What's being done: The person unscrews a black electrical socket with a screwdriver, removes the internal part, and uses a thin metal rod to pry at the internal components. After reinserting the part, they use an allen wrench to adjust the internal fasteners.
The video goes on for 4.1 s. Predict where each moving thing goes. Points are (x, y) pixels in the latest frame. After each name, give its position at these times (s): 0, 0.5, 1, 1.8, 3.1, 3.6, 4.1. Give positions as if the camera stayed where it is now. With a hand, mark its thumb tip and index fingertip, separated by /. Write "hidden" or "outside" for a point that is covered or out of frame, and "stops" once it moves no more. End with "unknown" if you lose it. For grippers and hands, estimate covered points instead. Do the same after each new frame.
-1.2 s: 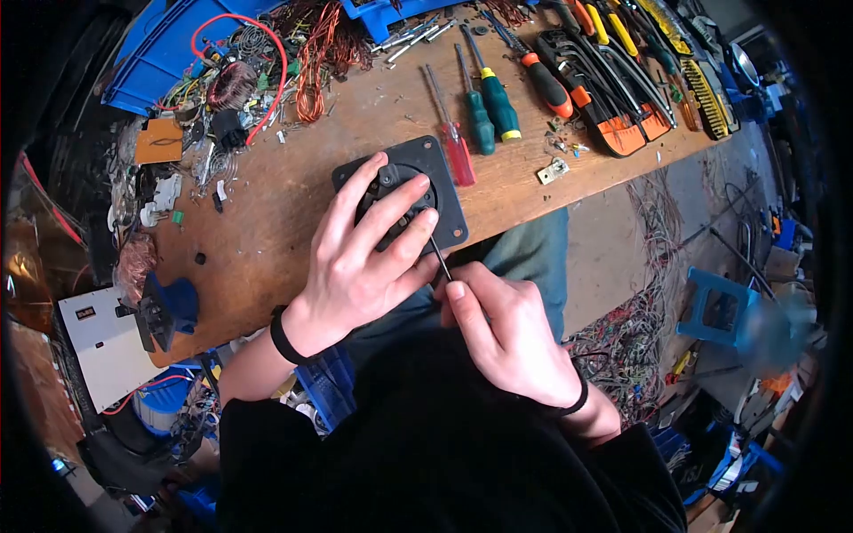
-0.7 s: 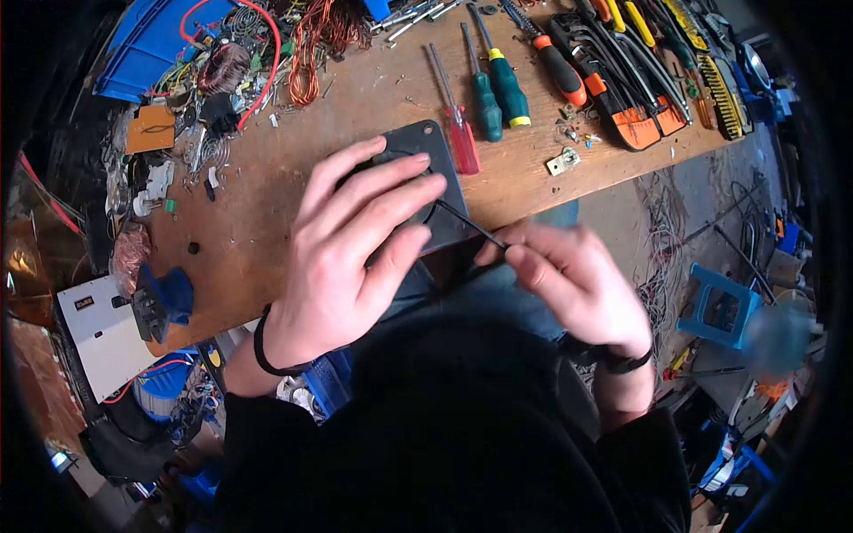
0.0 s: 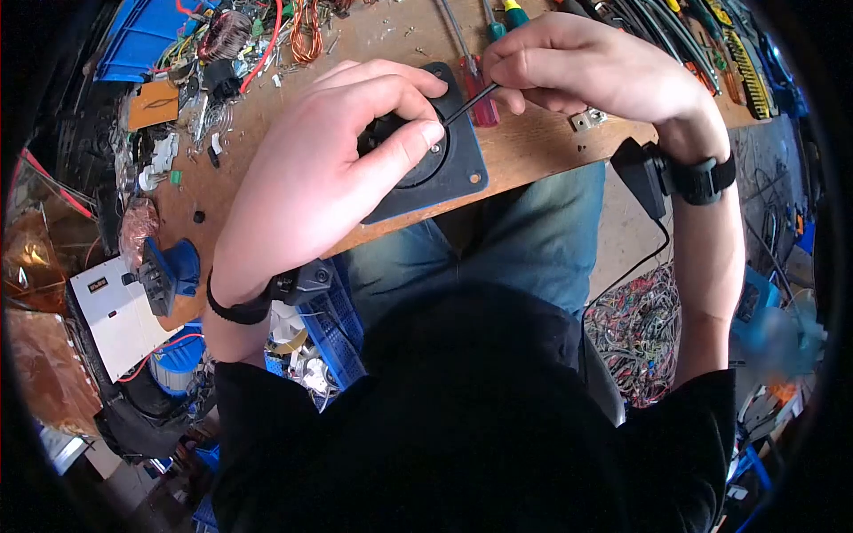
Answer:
black allen wrench: (469, 104) (469, 104) (466, 104) (445, 98) (444, 109) (449, 117) hidden
left hand: (426, 129)/(409, 124) (427, 135)/(406, 133) (429, 135)/(403, 137) (436, 137)/(409, 139) (445, 197)/(436, 124) (445, 189)/(446, 129) (448, 182)/(448, 130)
right hand: (494, 74)/(507, 115) (491, 70)/(507, 117) (474, 62)/(499, 106) (454, 62)/(457, 82) (475, 106)/(495, 89) (457, 111)/(480, 100) (504, 117)/(488, 79)

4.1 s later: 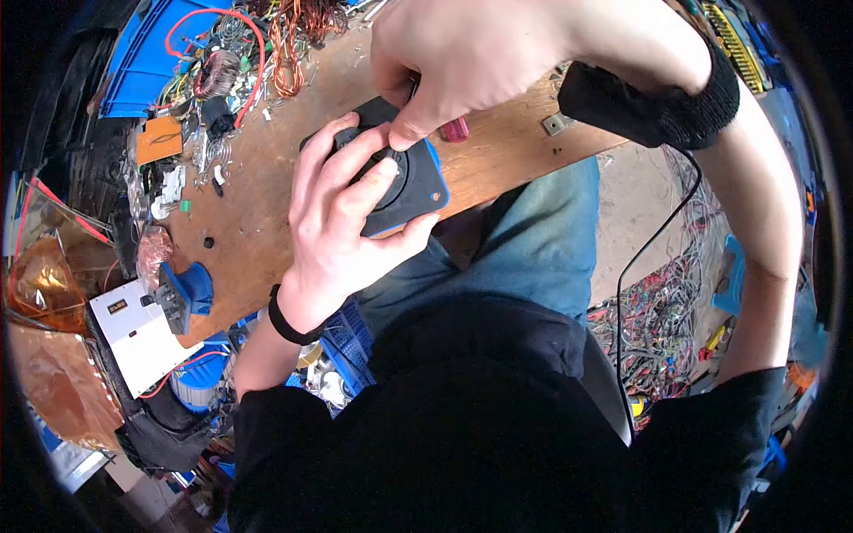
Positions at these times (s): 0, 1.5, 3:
black allen wrench: hidden (423, 166) (399, 131)
left hand: (419, 199)/(397, 156) (427, 196)/(401, 157) (389, 157)/(373, 149)
right hand: (431, 141)/(427, 102) (462, 172)/(489, 162) (409, 116)/(420, 129)

